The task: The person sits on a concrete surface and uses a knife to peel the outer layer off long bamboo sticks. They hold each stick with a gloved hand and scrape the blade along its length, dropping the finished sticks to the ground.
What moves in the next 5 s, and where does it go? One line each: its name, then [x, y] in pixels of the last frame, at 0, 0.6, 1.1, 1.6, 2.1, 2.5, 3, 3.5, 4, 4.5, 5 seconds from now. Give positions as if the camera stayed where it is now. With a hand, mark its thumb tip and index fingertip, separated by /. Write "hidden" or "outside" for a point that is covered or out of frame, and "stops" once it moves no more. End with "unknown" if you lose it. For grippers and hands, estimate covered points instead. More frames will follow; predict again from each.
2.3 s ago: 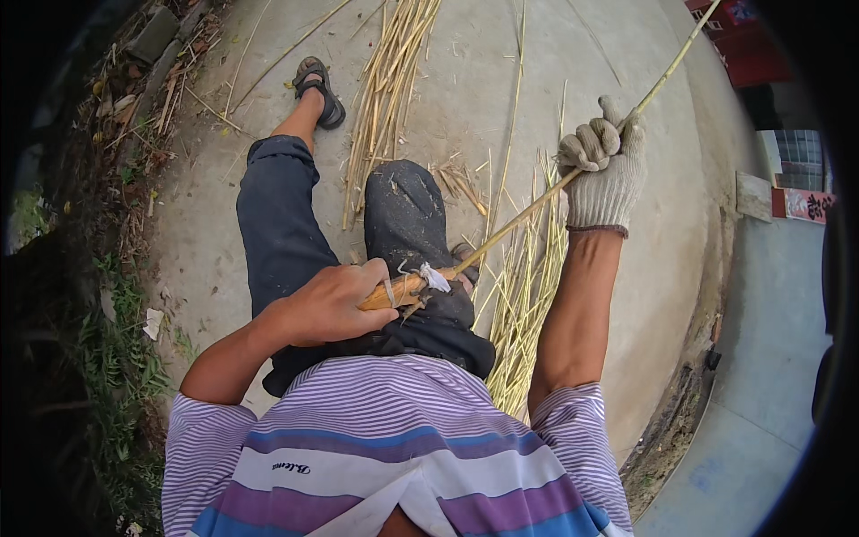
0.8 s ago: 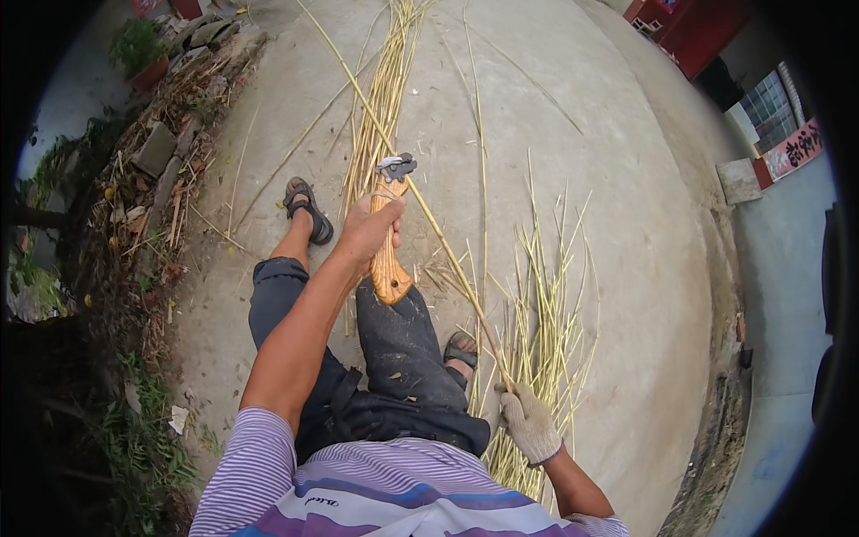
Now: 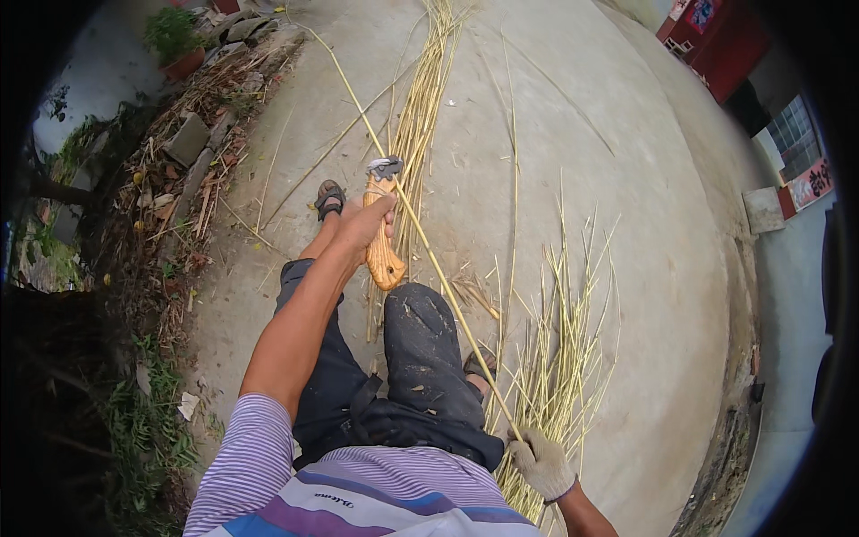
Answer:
wooden-handled peeling knife: [381, 224] [328, 213] [427, 306] [326, 233] [324, 245] [208, 236] [309, 251] [338, 261] [359, 269] [366, 265] [350, 270]
long thin bamboo stick: [413, 222] [383, 231] [425, 191] [381, 254] [386, 261] [542, 326] [575, 389] [549, 371] hidden hidden hidden
long thin bamboo stick: [515, 168] [515, 168] [515, 168] [515, 168] [515, 168] [515, 168] [515, 168] [515, 168] [506, 155] [527, 155] [512, 198]
left hand: [391, 197]/[388, 206] [341, 186]/[340, 194] [439, 273]/[434, 281] [332, 205]/[333, 211] [326, 219]/[325, 225] [208, 213]/[208, 214] [316, 222]/[315, 228] [350, 234]/[348, 239] [369, 250]/[367, 258] [374, 246]/[371, 254] [358, 249]/[355, 258]
right hand: [517, 440]/[516, 435] [504, 449]/[498, 451] [473, 328]/[468, 335] [505, 438]/[501, 437] [505, 395]/[507, 394] [614, 459]/[615, 455] [582, 492]/[584, 494] [543, 450]/[544, 452] [502, 326]/[510, 326] [531, 316]/[530, 323] [535, 433]/[530, 431]

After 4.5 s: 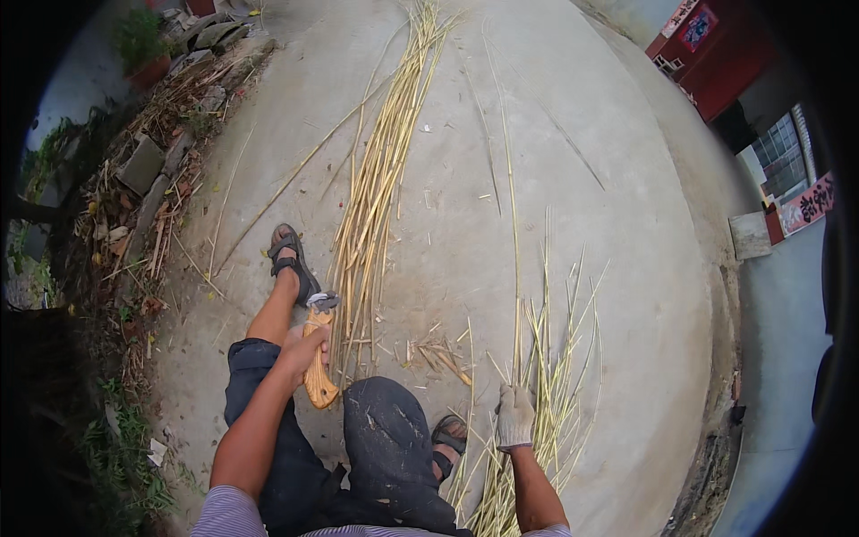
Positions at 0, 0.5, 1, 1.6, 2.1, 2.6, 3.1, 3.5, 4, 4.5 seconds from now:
wooden-handled peeling knife: [318, 349] [301, 354] [294, 413] [334, 507] [359, 529] outside [337, 502] [377, 471] [326, 300] [410, 392]
long thin bamboo stick: [514, 222] [471, 480] outside [556, 279] [579, 245] [587, 307] [607, 201] [537, 265] [382, 470] [420, 315]
left hand: [327, 327]/[324, 335] [308, 331]/[306, 341] [310, 398]/[303, 399] [353, 515]/[337, 503] outside/[362, 526] outside [356, 525]/[336, 498] [408, 483]/[384, 465] [351, 264]/[346, 275] [426, 361]/[419, 364]
right hand: [507, 392]/[504, 397] [507, 514]/[502, 509] [513, 525]/[505, 525] [535, 404]/[496, 412] [575, 384]/[504, 390] [564, 465]/[521, 523] [623, 324]/[570, 367] [490, 448]/[479, 414] [455, 523]/[450, 517] [456, 453]/[449, 444]

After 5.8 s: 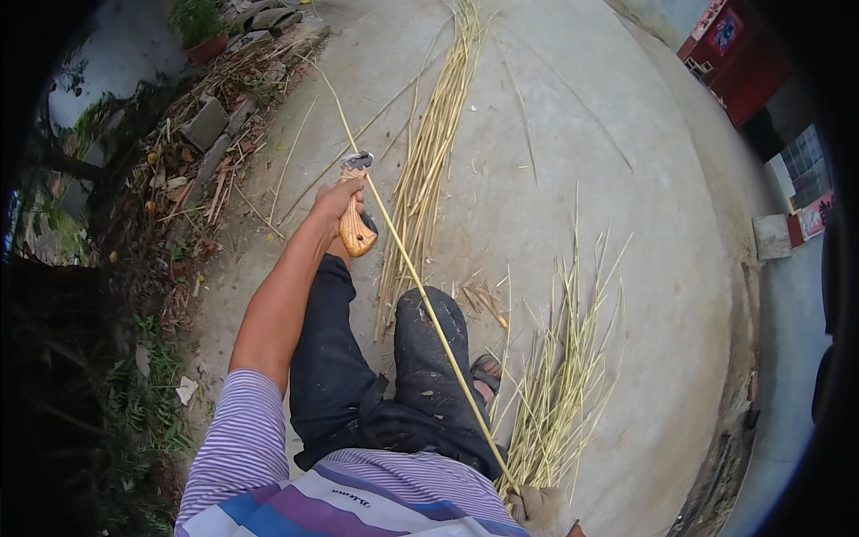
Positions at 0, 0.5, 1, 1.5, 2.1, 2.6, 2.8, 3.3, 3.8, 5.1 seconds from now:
wooden-handled peeling knife: [354, 205] [446, 316] [385, 244] [268, 206] [332, 242] [353, 268] [348, 263] [374, 240] [367, 228] [367, 256]
long thin bamboo stick: [399, 244] [456, 227] [429, 264] [429, 286] [531, 298] [550, 411] hidden hidden hidden hidden
left hand: [360, 180]/[358, 186] [463, 286]/[459, 294] [392, 216]/[389, 224] [267, 184]/[268, 186] [340, 213]/[341, 220] [366, 234]/[364, 241] [357, 231]/[357, 237] [385, 217]/[383, 228] [378, 216]/[375, 228] [376, 237]/[370, 241]
right hand: [513, 500]/[516, 491] [494, 379]/[495, 380] [505, 457]/[509, 450] [525, 495]/[529, 490] [567, 442]/[573, 445] [524, 525]/[527, 525] [529, 524]/[533, 525] [451, 264]/[458, 267] [427, 239]/[433, 245] [626, 477]/[626, 475]

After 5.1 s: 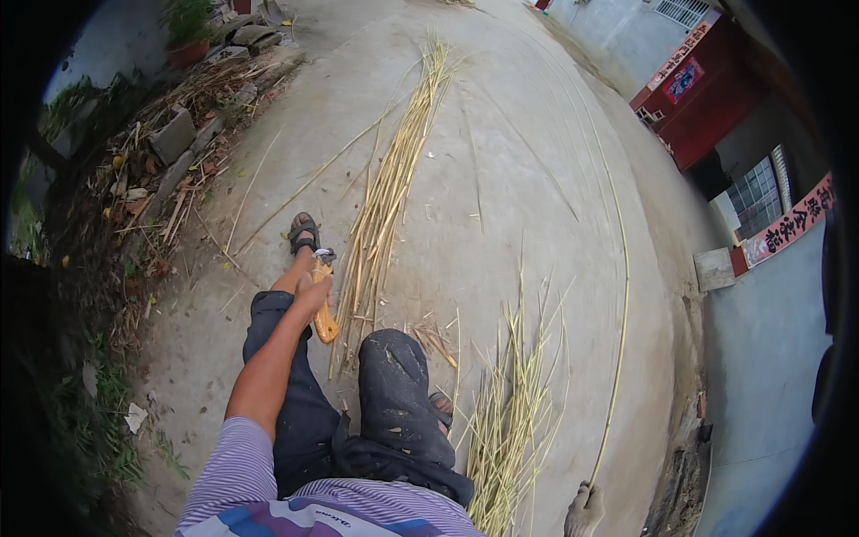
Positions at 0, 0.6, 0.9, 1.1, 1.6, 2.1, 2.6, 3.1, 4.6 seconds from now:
wooden-handled peeling knife: [322, 295] [391, 438] [388, 440] [389, 434] [400, 418] [402, 344] [437, 291] [392, 249] [305, 250]
long thin bamboo stick: [625, 289] [575, 253] [554, 252] [551, 257] [558, 275] [571, 219] [494, 181] [417, 236] [350, 299]
left hand: [332, 277]/[325, 281] [409, 447]/[391, 441] [406, 452]/[386, 440] [408, 446]/[387, 434] [419, 435]/[399, 421] [422, 364]/[403, 346] [461, 273]/[445, 272] [411, 222]/[407, 232] [313, 228]/[312, 237]
right hand: [586, 488]/[585, 487] [579, 247]/[559, 239] [568, 228]/[547, 219] [566, 233]/[548, 223] [569, 271]/[548, 257] [572, 214]/[546, 215] [454, 326]/[446, 319] [483, 468]/[481, 464] [484, 505]/[480, 507]

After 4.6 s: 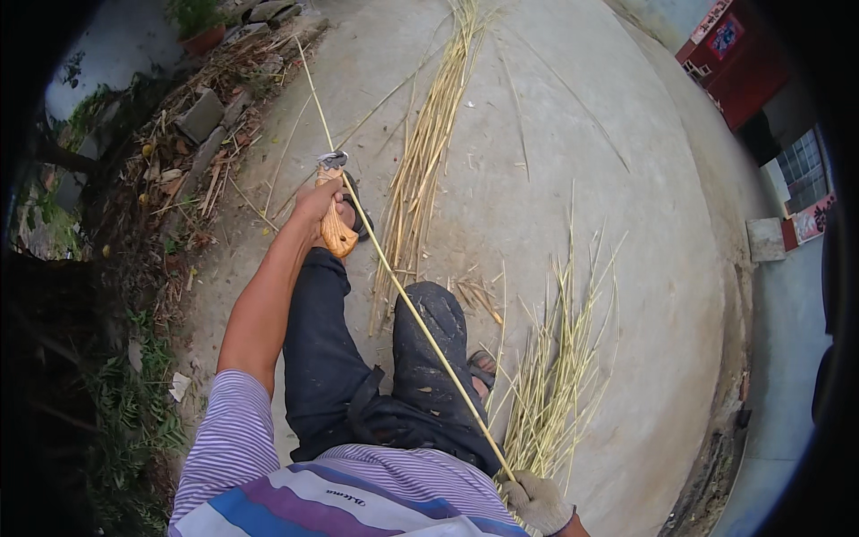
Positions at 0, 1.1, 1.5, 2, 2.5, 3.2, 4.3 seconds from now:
wooden-handled peeling knife: [333, 205] [192, 185] [306, 236] [344, 242] [364, 227] [354, 231] [356, 283]
long thin bamboo stick: [380, 252] [447, 285] [565, 353] [574, 445] hidden hidden hidden
long thin bamboo stick: hidden hidden hidden hidden hidden [446, 141] [584, 209]
left hand: [339, 182]/[339, 192] [195, 157]/[195, 161] [314, 206]/[310, 217] [362, 217]/[358, 225] [375, 213]/[369, 224] [364, 220]/[358, 229] [370, 267]/[360, 269]
right hand: [509, 480]/[506, 480] [550, 498]/[554, 495] [549, 470]/[552, 473] [528, 532]/[529, 531] [446, 235]/[455, 239] [460, 226]/[459, 226] [519, 350]/[511, 342]

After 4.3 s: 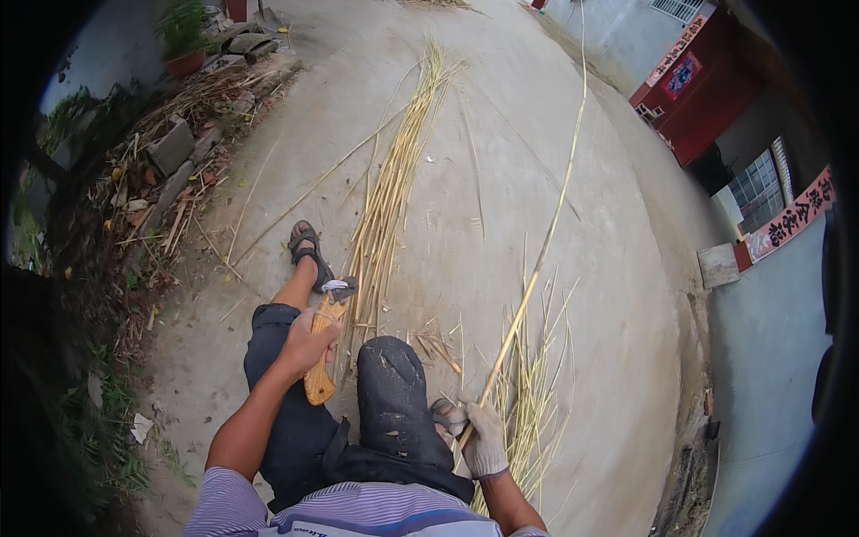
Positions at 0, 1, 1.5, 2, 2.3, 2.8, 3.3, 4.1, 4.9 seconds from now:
wooden-handled peeling knife: [325, 338] [366, 423] [360, 421] [364, 421] [363, 402] [383, 415] [369, 406] [378, 302] [405, 324]
long thin bamboo stick: [540, 266] [487, 238] [481, 249] [485, 275] [493, 246] [497, 234] [522, 251] [401, 224] [421, 241]
left hand: [339, 324]/[328, 325] [384, 436]/[366, 422] [379, 434]/[362, 414] [381, 432]/[362, 414] [380, 418]/[360, 401] [395, 429]/[383, 404] [388, 424]/[372, 405] [408, 293]/[399, 294] [414, 297]/[407, 303]
right hand: [483, 397]/[474, 390] [487, 257]/[460, 281] [475, 268]/[443, 277] [470, 287]/[440, 299] [488, 261]/[457, 272] [513, 241]/[475, 256] [507, 253]/[482, 258] [438, 389]/[424, 397] [455, 402]/[447, 409]

